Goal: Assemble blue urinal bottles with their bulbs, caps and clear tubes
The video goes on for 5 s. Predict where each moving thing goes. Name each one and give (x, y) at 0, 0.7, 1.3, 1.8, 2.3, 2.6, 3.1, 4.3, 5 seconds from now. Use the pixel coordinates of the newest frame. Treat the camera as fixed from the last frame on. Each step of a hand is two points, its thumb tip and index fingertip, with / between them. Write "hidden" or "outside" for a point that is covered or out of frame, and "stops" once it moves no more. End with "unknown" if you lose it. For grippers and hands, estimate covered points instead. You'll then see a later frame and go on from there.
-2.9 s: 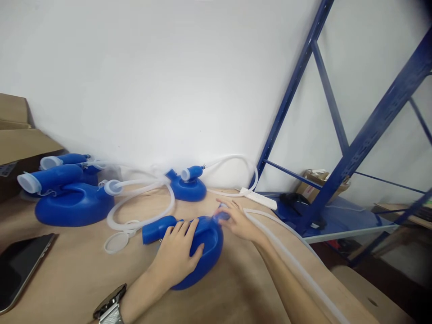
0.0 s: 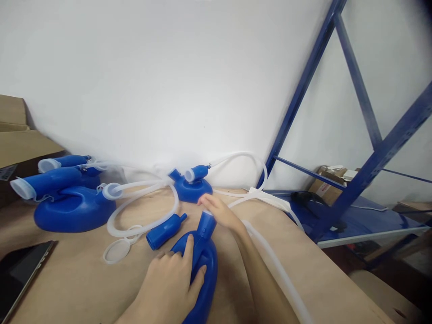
blue urinal bottle: (200, 274) hidden hidden (139, 310) (132, 298) stops
blue bulb funnel: (165, 231) (165, 231) (165, 231) (166, 228) (195, 196) (193, 198) (189, 203) (189, 209) (197, 214)
white sealing ring: (209, 213) (230, 201) (199, 254) stops
white sealing ring: (135, 232) (135, 232) (135, 232) (135, 232) (140, 238) (144, 242) (166, 196) (173, 209) hidden
right hand: (200, 197)/(198, 207) (233, 178)/(225, 190) (177, 248)/(178, 239) (181, 233)/(171, 219) (195, 210)/(197, 183) (190, 215)/(195, 183) (188, 222)/(187, 188) (189, 221)/(189, 199) (199, 251)/(196, 232)

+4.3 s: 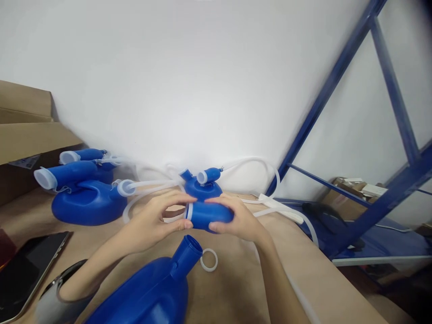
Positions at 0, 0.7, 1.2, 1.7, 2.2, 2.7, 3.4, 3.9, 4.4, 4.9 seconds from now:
blue urinal bottle: (149, 295) (145, 300) (138, 288) (137, 288) (140, 288) (137, 287) (134, 291) (137, 281) stops
translucent cap with strap: hidden hidden hidden hidden hidden hidden hidden hidden (122, 242) (123, 203)
white sealing ring: (209, 260) (209, 260) (205, 223) (196, 236) stops
white sealing ring: (190, 213) hidden hidden hidden hidden hidden hidden hidden hidden (205, 202)
left hand: (195, 222)/(199, 198) (159, 303)/(181, 259) (162, 276)/(186, 233) (165, 269)/(192, 229) (169, 270)/(196, 235) (168, 269)/(191, 226) (169, 267)/(189, 225) (115, 243)/(121, 234) (117, 244)/(131, 232) (151, 207)/(134, 193)
right hand: (206, 227)/(204, 203) (210, 256)/(206, 236) (201, 241)/(202, 219) (198, 256)/(187, 225) (195, 249)/(188, 220) (189, 205)/(174, 211) (181, 212)/(170, 212) (197, 217)/(191, 207) (209, 236)/(198, 214) (204, 235)/(206, 184)

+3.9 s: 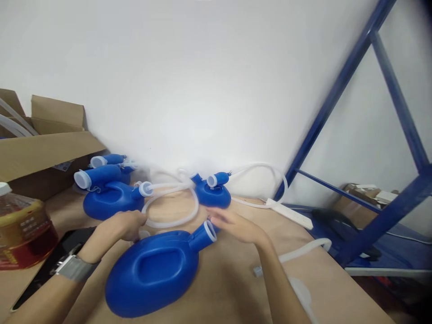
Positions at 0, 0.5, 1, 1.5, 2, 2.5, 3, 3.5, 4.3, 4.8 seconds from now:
blue bulb funnel: (214, 222) (217, 222) (233, 212) (230, 233) (238, 270) (202, 237) (203, 219) (204, 231) (213, 234) (219, 218)
translucent cap with strap: hidden (144, 235) (174, 191) (204, 223) (216, 274) (196, 203) (204, 208) (207, 220) (218, 220) (207, 212)
left hand: (137, 237)/(141, 230) (138, 239)/(149, 229) (182, 201)/(170, 190) (227, 231)/(232, 201) (217, 254)/(249, 257) (187, 200)/(196, 204) (195, 191)/(194, 209) (203, 203)/(204, 212) (210, 207)/(212, 211) (213, 213)/(217, 205)
right hand: (210, 216)/(204, 208) (219, 237)/(208, 216) (220, 228)/(220, 186) (225, 225)/(205, 202) unknown

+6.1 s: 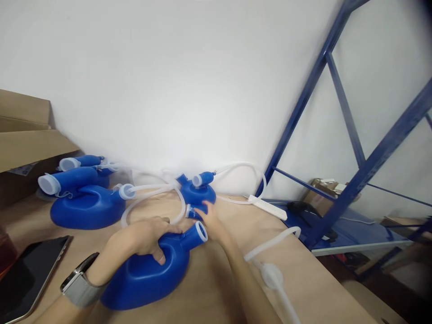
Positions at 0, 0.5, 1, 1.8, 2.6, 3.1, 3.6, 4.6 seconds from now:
blue urinal bottle: (149, 272) (146, 270) (150, 263) (155, 257) (156, 252) (156, 257) (158, 260) (154, 265)
clear tube with attached cap: (273, 242) (273, 242) (301, 215) (282, 273) (209, 237) (281, 276) (270, 258) (263, 256)
left hand: (157, 264)/(182, 231) (165, 266)/(184, 229) (171, 258)/(185, 230) (171, 262)/(188, 228) (179, 261)/(191, 237) (186, 239)/(192, 235) (187, 240)/(188, 238) (183, 238)/(184, 242)
right hand: (196, 221)/(195, 208) (269, 286)/(263, 260) (309, 221)/(293, 207) (209, 240)/(216, 240) (200, 232)/(209, 228) (199, 230)/(195, 217) (192, 237)/(190, 239) (193, 236)/(187, 233)

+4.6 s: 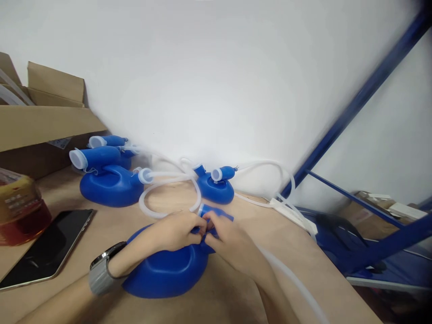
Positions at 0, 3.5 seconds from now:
clear tube with attached cap: (287, 272) (206, 248)
right hand: (210, 236)/(203, 231) (287, 208)/(299, 204)

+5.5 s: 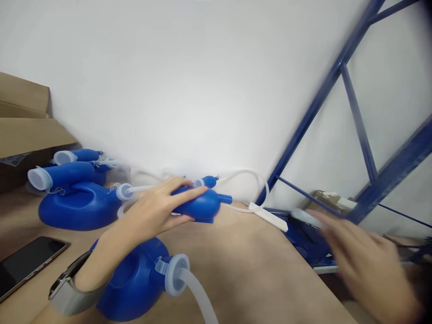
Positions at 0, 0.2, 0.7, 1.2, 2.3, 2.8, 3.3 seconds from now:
blue bulb funnel: (200, 204) (196, 205) (186, 206) (206, 235) (213, 236) (187, 211) (190, 217)
clear tube with attached cap: (201, 297) (323, 259) (323, 258) (329, 272) (312, 262) (332, 244) (333, 252)
left hand: (189, 210)/(206, 189) (183, 208)/(204, 189) (183, 208)/(202, 191) (194, 239)/(226, 222) (215, 235)/(229, 210) (196, 220)/(205, 185) (200, 230)/(210, 193)
right hand: (309, 229)/(292, 211) (264, 213)/(248, 200) (255, 205)/(242, 198) (268, 214)/(263, 234) (254, 202)/(247, 218) (241, 199)/(230, 190) (242, 208)/(234, 201)

